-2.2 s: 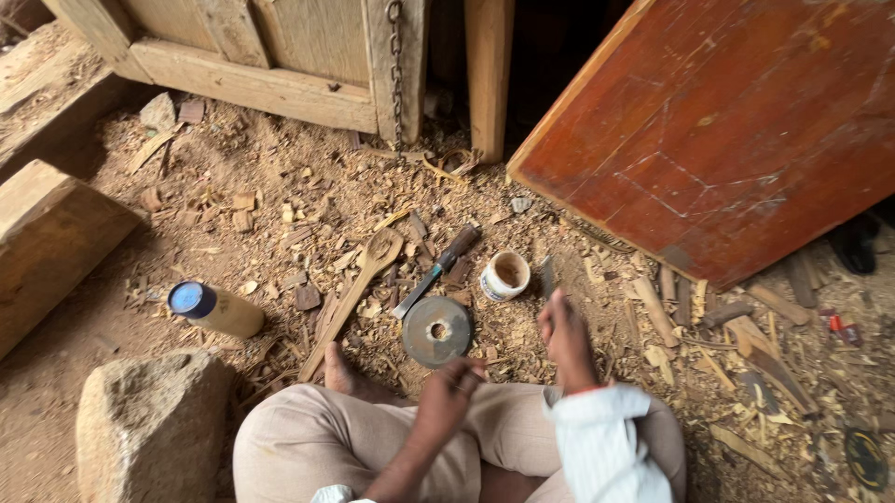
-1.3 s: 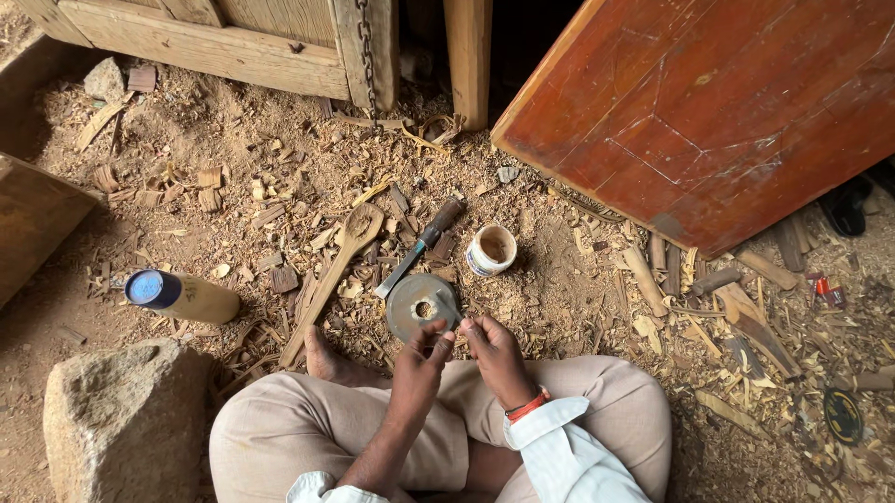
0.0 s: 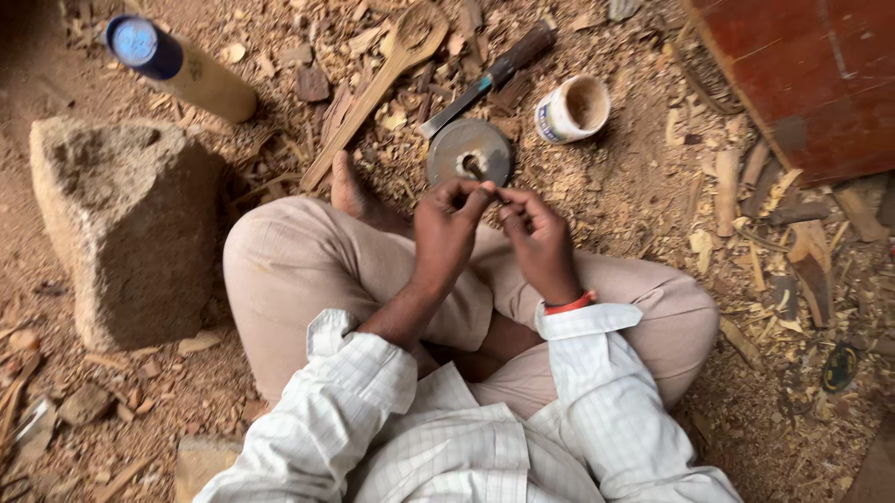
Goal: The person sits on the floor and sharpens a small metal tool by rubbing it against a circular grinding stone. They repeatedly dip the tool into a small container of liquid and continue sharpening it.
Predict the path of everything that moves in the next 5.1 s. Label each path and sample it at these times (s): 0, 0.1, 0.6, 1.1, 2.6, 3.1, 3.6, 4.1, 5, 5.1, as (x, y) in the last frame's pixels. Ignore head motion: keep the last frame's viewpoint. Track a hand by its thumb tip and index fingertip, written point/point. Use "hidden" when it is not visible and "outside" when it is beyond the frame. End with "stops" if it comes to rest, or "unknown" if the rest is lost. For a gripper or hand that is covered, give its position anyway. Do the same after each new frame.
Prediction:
small thin metal blade: (488, 183) (492, 182) (594, 110) (610, 114) (539, 164) (533, 162) (536, 150) (545, 160) (540, 146) (540, 149)
round grey grinding stone: (470, 159) (470, 159) (470, 159) (484, 160) (501, 153) stops
left hand: (487, 186)/(490, 193) (490, 186)/(492, 188) (517, 252)/(508, 241) (484, 188)/(494, 138) (515, 223)/(523, 201) (514, 212)/(504, 202) (510, 216)/(498, 218) stops
right hand: (502, 213)/(496, 195) (510, 209)/(507, 190) (611, 106)/(605, 104) (619, 109)/(610, 112) (550, 181)/(554, 176) (543, 166)/(543, 168) stops

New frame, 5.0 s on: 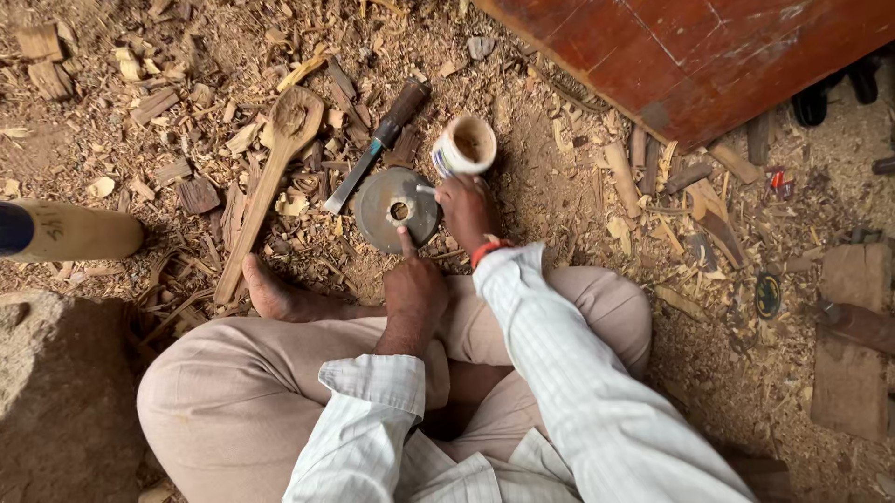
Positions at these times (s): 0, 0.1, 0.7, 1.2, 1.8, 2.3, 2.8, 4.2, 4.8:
small thin metal blade: (431, 191) (432, 194) (430, 191) (433, 198) (433, 219) (428, 196) (427, 223) (430, 219) (441, 217)
left hand: (428, 273)/(417, 273) (429, 273)/(419, 270) (428, 271)/(410, 256) (427, 268)/(418, 271) (425, 269)/(402, 242) (423, 276)/(416, 277) (423, 271)/(416, 267) (440, 275)/(416, 276) (453, 275)/(437, 269)
right hand: (446, 198)/(448, 206) (442, 202)/(446, 208) (446, 194)/(447, 204) (443, 193)/(442, 194) (443, 211)/(445, 216) (443, 208)/(445, 212) (435, 213)/(436, 217) (435, 217)/(438, 219) (454, 211)/(452, 214)

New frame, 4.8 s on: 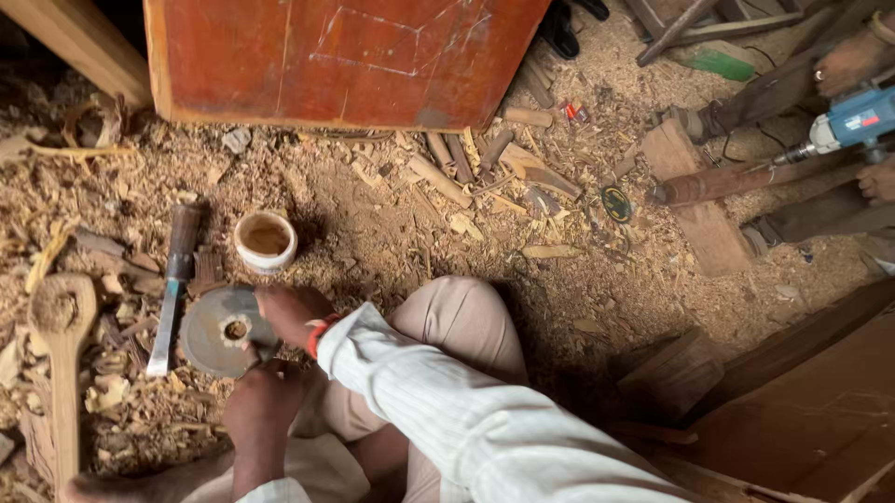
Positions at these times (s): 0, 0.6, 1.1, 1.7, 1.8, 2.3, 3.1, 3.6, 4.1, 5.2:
small thin metal blade: (237, 326) (221, 330) (218, 330) (191, 334) (185, 333) (227, 284) (216, 233) (236, 307) (235, 310) (241, 325)
left hand: (291, 365)/(279, 366) (218, 344)/(212, 329) (206, 342)/(191, 327) (172, 351)/(147, 348) (172, 351)/(146, 348) (152, 357)/(135, 359) (65, 385)/(58, 376) (173, 359)/(162, 351) (180, 356)/(156, 369) (256, 366)/(256, 377)
right hand: (265, 303)/(267, 306) (238, 333)/(230, 339) (236, 335)/(239, 345) (223, 343)/(215, 331) (219, 344)/(211, 329) (247, 290)/(230, 282) (217, 228)/(217, 233) (254, 297)/(252, 295) (248, 316)/(244, 308) (242, 333)/(242, 328)

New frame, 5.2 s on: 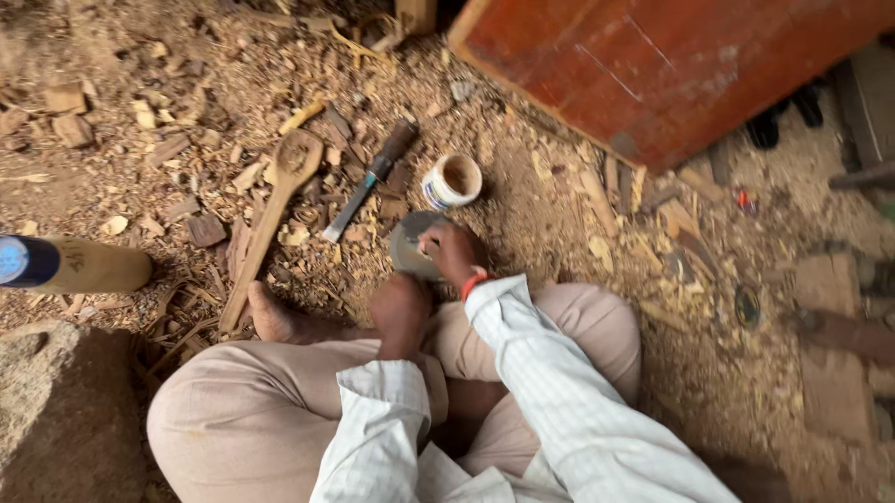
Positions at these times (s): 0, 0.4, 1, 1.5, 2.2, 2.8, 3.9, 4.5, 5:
small thin metal blade: (421, 242) (414, 251) (410, 237) (417, 249) (452, 215) (484, 183) (494, 201) (440, 233) (413, 239)
left hand: (415, 279)/(405, 288) (407, 305)/(396, 268) (410, 304)/(397, 265) (404, 293)/(396, 262) (404, 289)/(398, 259) (469, 211)/(428, 147) (458, 196)/(432, 144) (373, 243)/(362, 217) (431, 296)/(409, 266)
right hand: (419, 249)/(421, 244) (421, 258)/(422, 254) (421, 246)/(421, 247) (424, 240)/(419, 243) (456, 206)/(450, 194) (503, 193)/(498, 191) (521, 220)/(519, 211) (458, 239)/(456, 233) (435, 247)/(421, 235)

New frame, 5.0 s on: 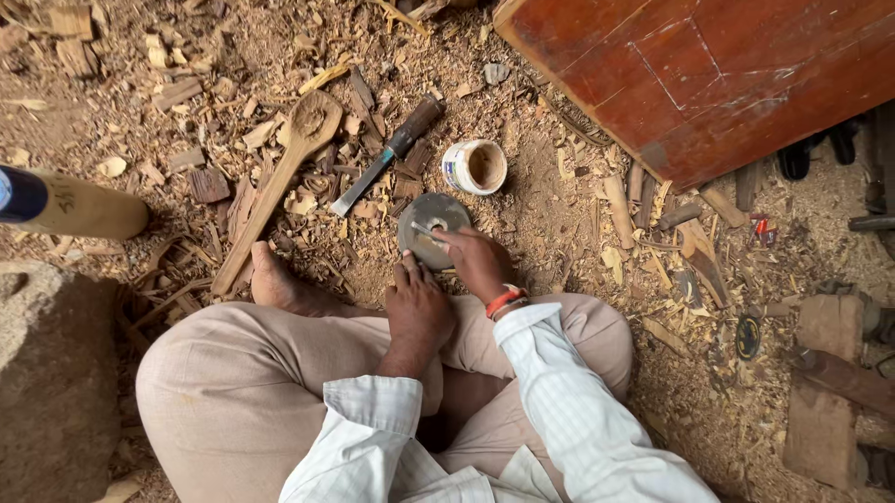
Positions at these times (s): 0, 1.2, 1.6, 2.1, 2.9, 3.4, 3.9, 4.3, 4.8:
small thin metal blade: (427, 232) (427, 237) (427, 224) (436, 228) (429, 243) (427, 224) (429, 250) (431, 245) (427, 221)
left hand: (435, 296)/(417, 259) (438, 291)/(419, 267) (436, 291)/(420, 276) (439, 289)/(424, 285) (440, 291)/(424, 276) (438, 293)/(424, 292) (438, 290)/(423, 273) (437, 290)/(423, 280) (439, 291)/(424, 292)
right hand: (448, 245)/(435, 230) (436, 233)/(434, 234) (441, 231)/(436, 232) (439, 227)/(438, 230) (439, 246)/(439, 244) (438, 235)/(431, 234) (433, 238)/(430, 240) (435, 243)/(433, 243) (438, 227)/(435, 221)

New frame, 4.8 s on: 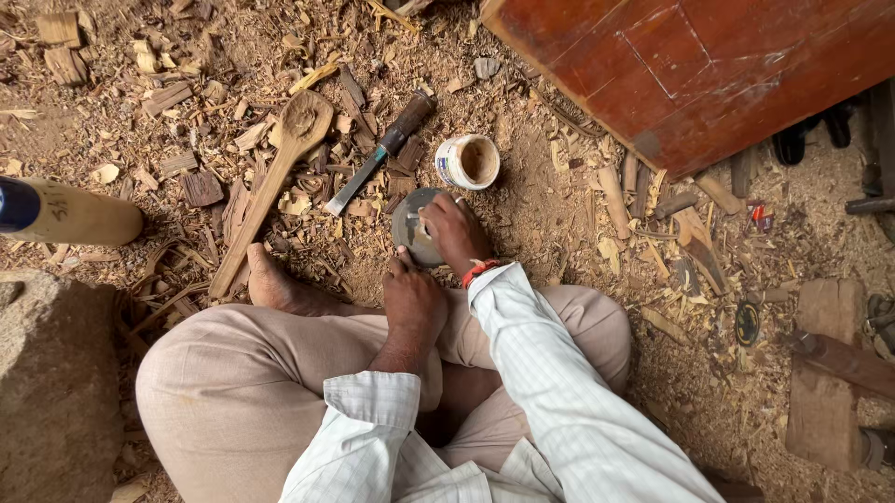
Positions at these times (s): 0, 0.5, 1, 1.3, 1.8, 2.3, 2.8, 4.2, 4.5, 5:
small thin metal blade: (417, 215) (417, 215) (421, 229) (420, 220) (415, 234) (417, 233) (415, 241) (419, 224) (419, 233) (464, 227)
left hand: (432, 286)/(418, 287) (430, 286)/(417, 286) (429, 286)/(417, 287) (430, 285)/(418, 287) (431, 284)/(418, 286) (431, 282)/(419, 291) (430, 282)/(417, 286) (429, 284)/(416, 283) (429, 286)/(415, 285) (412, 239)/(395, 229)
right hand: (428, 222)/(425, 216) (429, 217)/(426, 216) (426, 235)/(429, 233) (427, 222)/(428, 220) (421, 233)/(422, 231) (423, 232)/(427, 228) (420, 243)/(422, 239) (430, 227)/(426, 224) (431, 229)/(425, 228) (469, 226)/(468, 225)

